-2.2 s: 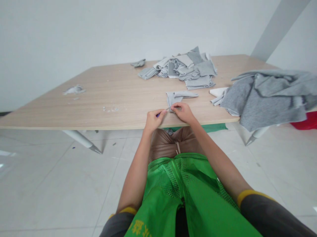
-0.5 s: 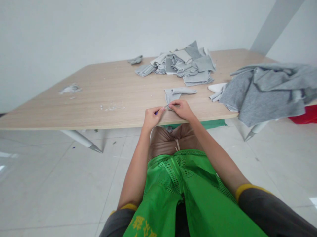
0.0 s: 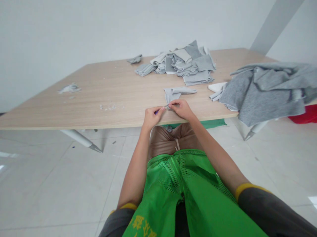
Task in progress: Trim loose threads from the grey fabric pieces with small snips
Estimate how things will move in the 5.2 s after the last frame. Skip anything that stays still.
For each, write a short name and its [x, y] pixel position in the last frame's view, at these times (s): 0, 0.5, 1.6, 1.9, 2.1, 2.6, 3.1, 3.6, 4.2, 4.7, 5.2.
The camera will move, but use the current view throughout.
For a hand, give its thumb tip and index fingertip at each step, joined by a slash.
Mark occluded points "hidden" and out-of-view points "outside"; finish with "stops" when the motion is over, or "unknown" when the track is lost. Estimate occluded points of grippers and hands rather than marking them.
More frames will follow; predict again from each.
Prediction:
purple-handled thread snips: [159, 111] [159, 110] [155, 107] [155, 107] [155, 107] [154, 108] [153, 104] [153, 108] [161, 111] stops
folded grey fabric piece: [174, 95] [174, 94] [173, 94] [173, 94] [173, 94] [172, 92] [168, 90] stops
left hand: [164, 109]/[166, 110] [164, 108]/[165, 111] [159, 105]/[160, 106] [159, 105]/[160, 106] [159, 105]/[160, 106] [157, 104]/[159, 106] [150, 104]/[157, 108] [153, 107]/[158, 108] [167, 109]/[167, 109] [165, 113]/[168, 109] [168, 111]/[166, 106]

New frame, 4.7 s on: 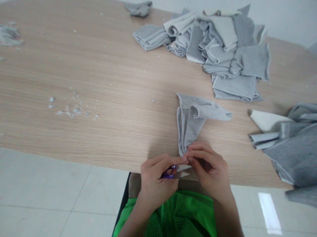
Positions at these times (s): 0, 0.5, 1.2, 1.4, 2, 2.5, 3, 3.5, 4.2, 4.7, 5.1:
purple-handled thread snips: [175, 172] [172, 170] [170, 168] [170, 166] [171, 161] [172, 156] [167, 160] stops
folded grey fabric piece: [194, 116] [194, 117] [197, 116] [197, 115] [195, 119] [191, 126] [192, 128] [192, 129] [195, 125] [194, 123] [194, 126]
left hand: [177, 164]/[185, 163] [184, 164]/[183, 154] [177, 162]/[182, 161] [175, 160]/[180, 159] [177, 158]/[179, 156] [178, 153]/[177, 151] [174, 155]/[173, 152] [173, 155]/[173, 153] stops
right hand: [189, 158]/[184, 158] [189, 158]/[184, 157] [188, 158]/[183, 157] [195, 157]/[188, 156] [209, 130]/[216, 104] [208, 124]/[201, 119] [205, 139]/[202, 119] [210, 136]/[207, 118] [189, 145]/[187, 144] [189, 143]/[191, 149] [195, 138]/[192, 143]

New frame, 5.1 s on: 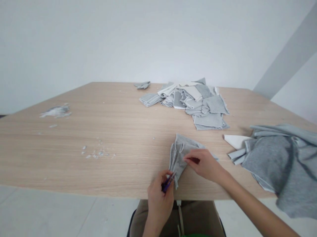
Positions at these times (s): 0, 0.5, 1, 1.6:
purple-handled thread snips: [168, 182] [175, 183] [182, 182] [185, 182]
folded grey fabric piece: [183, 151] [182, 160] [180, 162] [183, 154]
left hand: [170, 178]/[171, 175] [172, 185]/[176, 177] [176, 190]/[180, 181] [178, 189]/[181, 182]
right hand: [185, 160]/[184, 164] [137, 138]/[137, 141] [115, 146]/[112, 151] [145, 127]/[143, 124]

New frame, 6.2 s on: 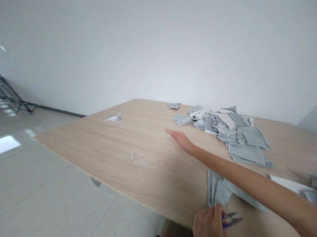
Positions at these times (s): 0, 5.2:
grey fabric piece: [253, 137] [247, 133]
right hand: [170, 133]/[164, 130] [252, 140]/[249, 139]

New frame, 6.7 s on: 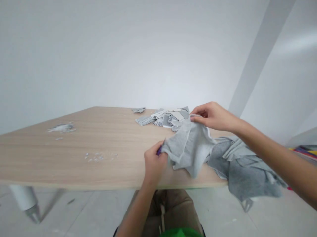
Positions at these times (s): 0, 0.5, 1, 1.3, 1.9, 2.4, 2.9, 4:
purple-handled thread snips: [160, 149] [154, 133] [146, 135] [142, 131] [142, 121] [150, 139] [149, 148] [149, 143]
grey fabric piece: [190, 147] [194, 166] [190, 165] [195, 169] [188, 173] [170, 166] [171, 170] [170, 162]
left hand: [166, 150]/[171, 146] [165, 148]/[152, 148] [159, 150]/[144, 151] [160, 146]/[144, 146] [157, 127]/[144, 131] [154, 141]/[154, 143] [151, 148]/[153, 150] [155, 140]/[157, 140]
right hand: [191, 120]/[190, 122] [222, 123]/[215, 125] [217, 120]/[211, 122] [228, 114]/[220, 115] [207, 106]/[205, 107] [177, 132]/[175, 133] [165, 141]/[164, 144] [160, 145]/[161, 146]

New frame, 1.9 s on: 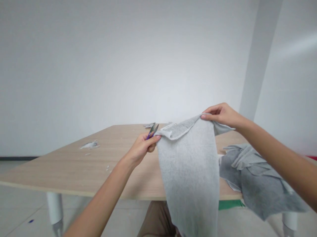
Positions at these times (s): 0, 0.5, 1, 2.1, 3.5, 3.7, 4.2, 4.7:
purple-handled thread snips: [151, 133] [160, 150] [160, 159] [159, 154] [166, 156] stops
grey fabric piece: [189, 174] [180, 176] [181, 180] [180, 172] stops
left hand: [162, 137]/[153, 141] [164, 152]/[164, 154] [161, 160]/[164, 161] [164, 151]/[166, 152] [169, 158]/[171, 155] stops
right hand: [200, 118]/[200, 118] [184, 142]/[183, 143] [174, 152]/[173, 155] [170, 155]/[171, 157] [171, 155]/[172, 154] stops

